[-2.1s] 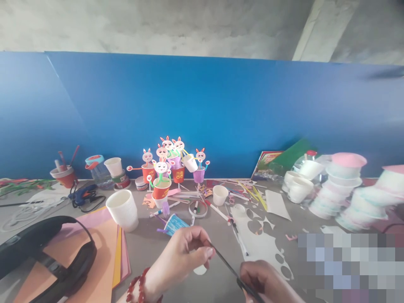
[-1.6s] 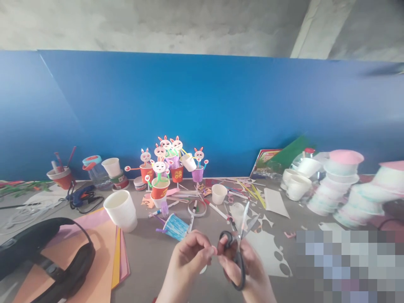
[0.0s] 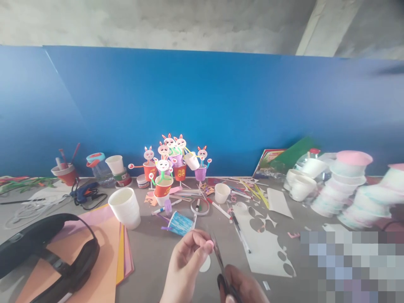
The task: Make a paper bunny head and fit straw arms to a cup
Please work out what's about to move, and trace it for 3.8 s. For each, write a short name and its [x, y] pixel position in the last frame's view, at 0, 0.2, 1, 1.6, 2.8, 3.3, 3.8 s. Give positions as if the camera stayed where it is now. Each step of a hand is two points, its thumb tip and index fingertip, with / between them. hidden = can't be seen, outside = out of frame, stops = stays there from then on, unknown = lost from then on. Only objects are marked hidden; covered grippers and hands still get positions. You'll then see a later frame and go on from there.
black-handled scissors: hidden hidden [234, 238] [240, 237] [244, 239] [252, 258] [261, 282]
small pink paper piece: [211, 245] [213, 248] [217, 255] [217, 250] [217, 247] [221, 258] [227, 268]
left hand: [213, 242]/[206, 256] [214, 244]/[209, 257] [216, 254]/[214, 264] [213, 249]/[213, 259] [213, 248]/[213, 258] [213, 257]/[220, 267] [219, 267]/[230, 274]

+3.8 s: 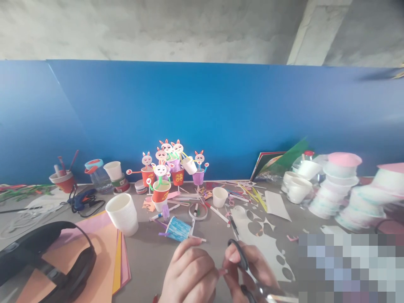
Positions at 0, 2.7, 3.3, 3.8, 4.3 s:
black-handled scissors: [256, 284] hidden hidden [244, 245] [240, 242]
small pink paper piece: [222, 272] [205, 250] [212, 245] [216, 248] [216, 256]
left hand: [215, 271]/[224, 278] [209, 245]/[206, 260] [216, 242]/[212, 254] [214, 244]/[215, 257] [213, 255]/[214, 264]

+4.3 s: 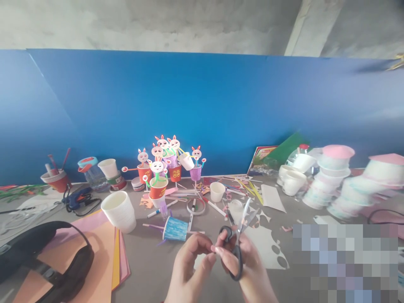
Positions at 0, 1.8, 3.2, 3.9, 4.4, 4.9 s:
black-handled scissors: [237, 235] hidden hidden [209, 262] stops
small pink paper piece: [213, 249] [205, 236] [202, 232] stops
left hand: [211, 249]/[212, 257] [203, 235]/[202, 247] [199, 232]/[201, 241] stops

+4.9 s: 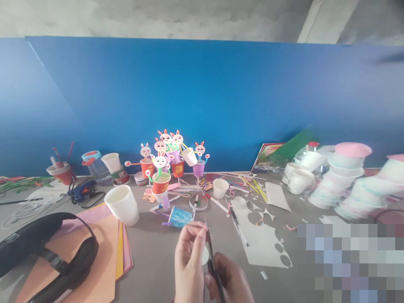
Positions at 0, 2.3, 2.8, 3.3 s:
black-handled scissors: [212, 258] [205, 248] stops
small pink paper piece: [205, 227] hidden [203, 263] [202, 259]
right hand: [201, 271]/[217, 282] [211, 257]/[214, 257] [204, 262]/[209, 268] [205, 259]/[206, 261]

